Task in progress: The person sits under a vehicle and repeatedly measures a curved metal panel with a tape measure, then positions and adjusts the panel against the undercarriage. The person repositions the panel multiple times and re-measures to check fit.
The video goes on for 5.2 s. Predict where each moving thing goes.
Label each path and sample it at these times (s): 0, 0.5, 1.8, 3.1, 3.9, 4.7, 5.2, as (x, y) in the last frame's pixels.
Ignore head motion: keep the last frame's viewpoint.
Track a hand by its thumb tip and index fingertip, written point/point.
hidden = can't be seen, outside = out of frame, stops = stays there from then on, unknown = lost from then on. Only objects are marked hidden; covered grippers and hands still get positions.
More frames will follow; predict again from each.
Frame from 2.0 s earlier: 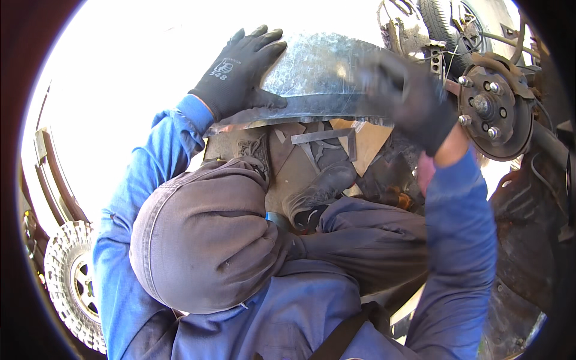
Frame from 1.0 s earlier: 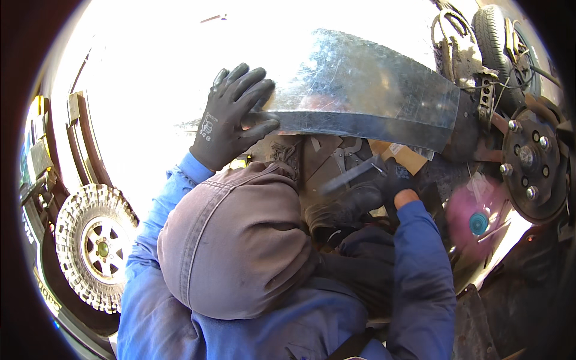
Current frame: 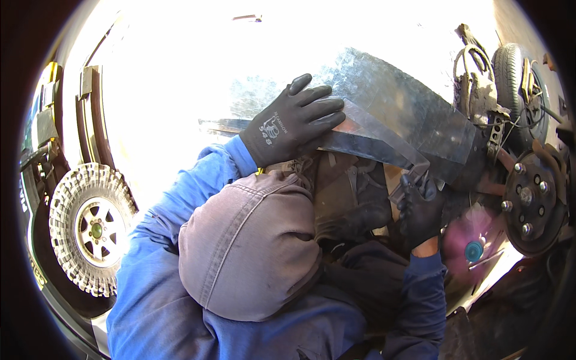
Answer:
curved galvanized sheet metal panel: (347, 101) (343, 97) (360, 106) (371, 109) (356, 103) stops
steel try square: (383, 133) (383, 136) (383, 135) (387, 136) (388, 135) (394, 138) (395, 138)
teal-handled metal scriber: hidden hidden hidden hidden hidden (447, 171) (431, 153)
left hand: (323, 140)/(344, 117) (324, 140)/(345, 118) (320, 134)/(346, 110) (315, 129)/(344, 109) (340, 143)/(366, 119) (346, 148)/(372, 121) (342, 136)/(372, 119)
right hand: (404, 178)/(408, 179) (406, 177)/(407, 175) (405, 177)/(402, 184) (409, 172)/(406, 176) (413, 169)/(408, 172) (437, 163)/(435, 168) (437, 173)/(441, 150)

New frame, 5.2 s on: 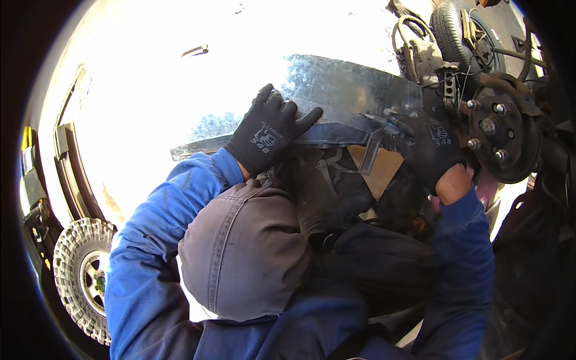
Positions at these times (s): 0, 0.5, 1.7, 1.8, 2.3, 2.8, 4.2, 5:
curved galvanized sheet metal panel: (299, 101) (295, 101) (282, 93) (282, 94) (279, 94) (283, 95) (303, 98) (305, 100)
steel try square: (345, 119) (344, 119) (335, 119) (334, 117) (333, 116) (339, 117) (345, 119) (399, 77)
teal-handled metal scriber: (383, 122) (381, 120) (331, 106) (322, 103) (328, 102) (358, 110) hidden hidden
left hand: (297, 132)/(319, 109) (295, 126)/(320, 109) (299, 129)/(322, 111) (300, 129)/(323, 112) (301, 130)/(318, 114) (303, 132)/(318, 109) (292, 135)/(316, 108) (245, 145)/(230, 103)
right hand: (395, 138)/(392, 117) (386, 128)/(392, 115) (339, 110)/(342, 99) (331, 108)/(334, 95) (329, 107)/(335, 95) (365, 116)/(367, 105) (371, 149)/(378, 146) (402, 120)/(402, 124)

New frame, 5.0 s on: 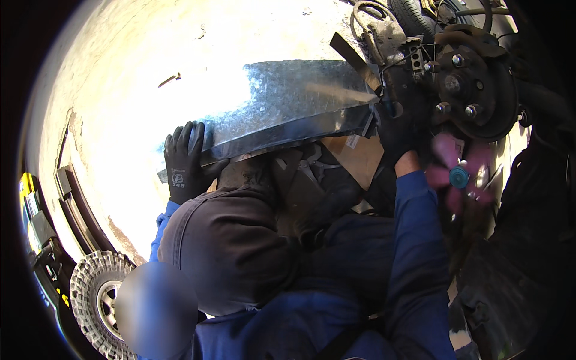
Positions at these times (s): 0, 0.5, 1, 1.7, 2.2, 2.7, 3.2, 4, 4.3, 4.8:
curved galvanized sheet metal panel: (265, 106) (238, 113) (233, 124) stops
steel try square: (356, 62) (345, 76) (334, 133) (378, 139) hidden hidden hidden (280, 190) stops
yellow tape measure: hidden hidden hidden hidden (228, 197) (229, 197) (204, 200) (218, 128) (221, 140) (190, 170)
teal-handled metal scriber: hidden hidden hidden hidden hidden hidden hidden (296, 88) (282, 81) (325, 48)
left hand: (223, 159)/(201, 123) (148, 152)/(137, 137) (132, 135)/(122, 124) (139, 158)/(138, 155) (196, 223)/(186, 214) (238, 205)/(220, 187) (209, 198)/(202, 188) (268, 139)/(221, 59) (254, 146)/(221, 79) (216, 165)/(208, 131)
right hand: (369, 104)/(372, 108) (344, 120)/(341, 133) (335, 157)/(327, 154) (371, 153)/(362, 157) (365, 160)/(364, 163) (405, 151)/(398, 145) (409, 130)/(397, 108) (269, 105)/(254, 95) (251, 104)/(263, 110) (310, 51)/(290, 60)

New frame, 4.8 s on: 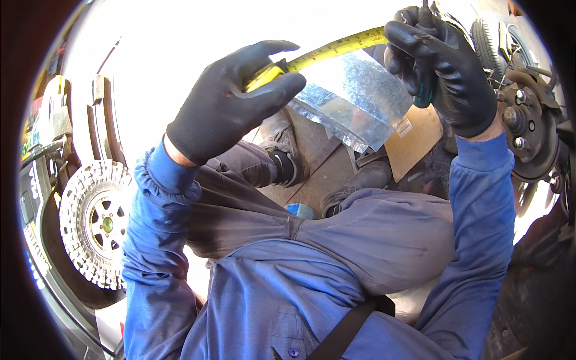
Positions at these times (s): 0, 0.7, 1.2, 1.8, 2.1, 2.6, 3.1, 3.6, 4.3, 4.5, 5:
curved galvanized sheet metal panel: (328, 90) (328, 90) (328, 90) (328, 90) (331, 80) (312, 77) (286, 71) (280, 73) (266, 91) stops
yellow tape measure: (265, 78) (306, 115) (309, 111) (314, 107) (311, 105) (328, 135) (326, 126) (352, 126) (350, 124) stops
teal-handled metal scriber: (426, 31) (435, 19) (412, 9) (372, 65) (406, 90) (387, 127) (372, 100) (365, 102) (376, 100) (351, 61) (364, 92)
left hand: (293, 85)/(292, 57) (315, 109)/(310, 116) (313, 106)/(308, 112) (317, 105)/(309, 107) (310, 110)/(310, 105) (334, 118)/(327, 128) (332, 106)/(323, 113) (338, 103)/(331, 112) (332, 110)/(324, 115) (330, 109)/(322, 115) (331, 105)/(327, 109)
right hand: (416, 27)/(390, 29) (414, 17)/(417, 23) (394, 16)/(403, 16) (374, 74)/(370, 62) (396, 98)/(401, 97) (375, 135)/(376, 141) (358, 107)/(354, 104) (352, 110)/(355, 110) (363, 101)/(372, 94) (344, 75)/(347, 53) (344, 102)/(352, 90)

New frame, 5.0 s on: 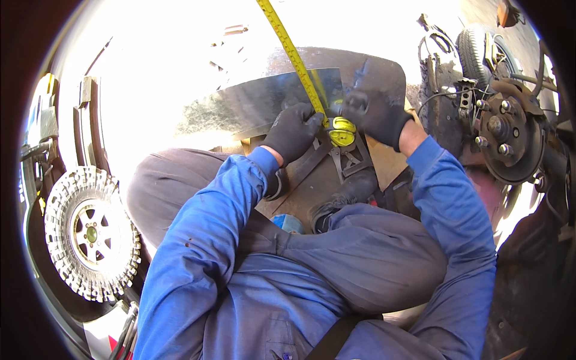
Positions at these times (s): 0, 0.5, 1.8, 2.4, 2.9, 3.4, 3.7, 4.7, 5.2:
curved galvanized sheet metal panel: (256, 101) (258, 97) (258, 110) (315, 87) (332, 81) (336, 80) (336, 78) (344, 79) (342, 80)
yellow tape measure: (341, 131) (317, 142) (421, 95) (431, 172) (395, 154) (387, 144) (381, 146) stops
teal-handled metal scriber: (353, 103) (356, 130) (430, 122) (424, 202) (392, 175) (397, 160) (399, 155) (404, 146) (403, 147)
left hand: (321, 117)/(316, 120) (324, 110)/(320, 114) (225, 95)/(226, 91) (306, 48)/(289, 26) (317, 41)/(333, 16) (375, 114)/(397, 95) (375, 120)/(396, 99) (370, 120)/(397, 119) (369, 119)/(398, 119)
right hand: (334, 113)/(341, 102) (333, 123)/(323, 116) (429, 80)/(417, 78) (451, 155)/(433, 149) (409, 147)/(400, 138) (400, 133)/(392, 132) (395, 131)/(389, 132) stops

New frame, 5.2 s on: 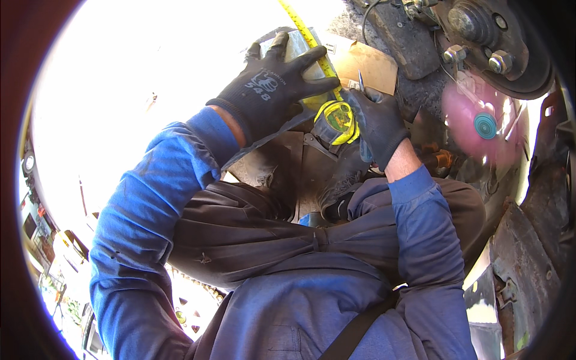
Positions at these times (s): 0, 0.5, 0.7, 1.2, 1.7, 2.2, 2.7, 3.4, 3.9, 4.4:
teal-handled metal scriber: (364, 103) (363, 102) (361, 100) (360, 96) (365, 87) (356, 85) (354, 84) (362, 80) (367, 78) (354, 82)
right hand: (343, 90)/(337, 94) (343, 92)/(337, 96) (343, 92)/(338, 100) (343, 95)/(342, 108) (347, 84)/(347, 93) (349, 84)/(344, 73) (345, 81)/(343, 74) (339, 24)/(345, 17) (357, 77)/(354, 69) (347, 81)/(344, 72)

